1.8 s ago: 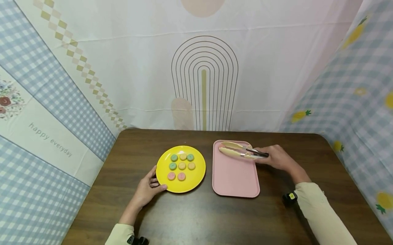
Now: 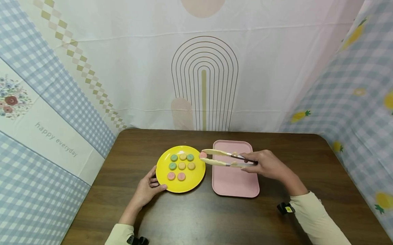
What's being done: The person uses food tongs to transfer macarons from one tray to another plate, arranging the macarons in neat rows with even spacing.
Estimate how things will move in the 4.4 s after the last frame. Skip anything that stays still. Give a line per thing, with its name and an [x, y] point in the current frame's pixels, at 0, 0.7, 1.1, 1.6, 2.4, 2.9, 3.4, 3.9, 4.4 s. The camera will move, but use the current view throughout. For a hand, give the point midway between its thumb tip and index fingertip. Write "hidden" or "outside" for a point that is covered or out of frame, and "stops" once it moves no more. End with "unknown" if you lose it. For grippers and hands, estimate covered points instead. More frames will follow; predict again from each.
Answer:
metal tongs with cream tips: [229, 159] [219, 170] [217, 172] [216, 173] [221, 169] [235, 167] [252, 161] [271, 158] [290, 157]
pink macaron: [203, 156] [194, 168] [193, 171] [192, 174] stops
right hand: [242, 162] [231, 173] [228, 174] [227, 175] [233, 173] [245, 171] [263, 168] [279, 166] [293, 163]

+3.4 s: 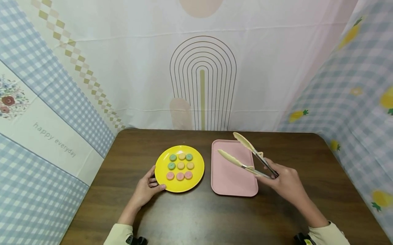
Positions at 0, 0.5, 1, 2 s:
metal tongs with cream tips: [251, 160] [270, 157] [288, 156] [283, 159]
right hand: [261, 168] [277, 165] [292, 162] [289, 164]

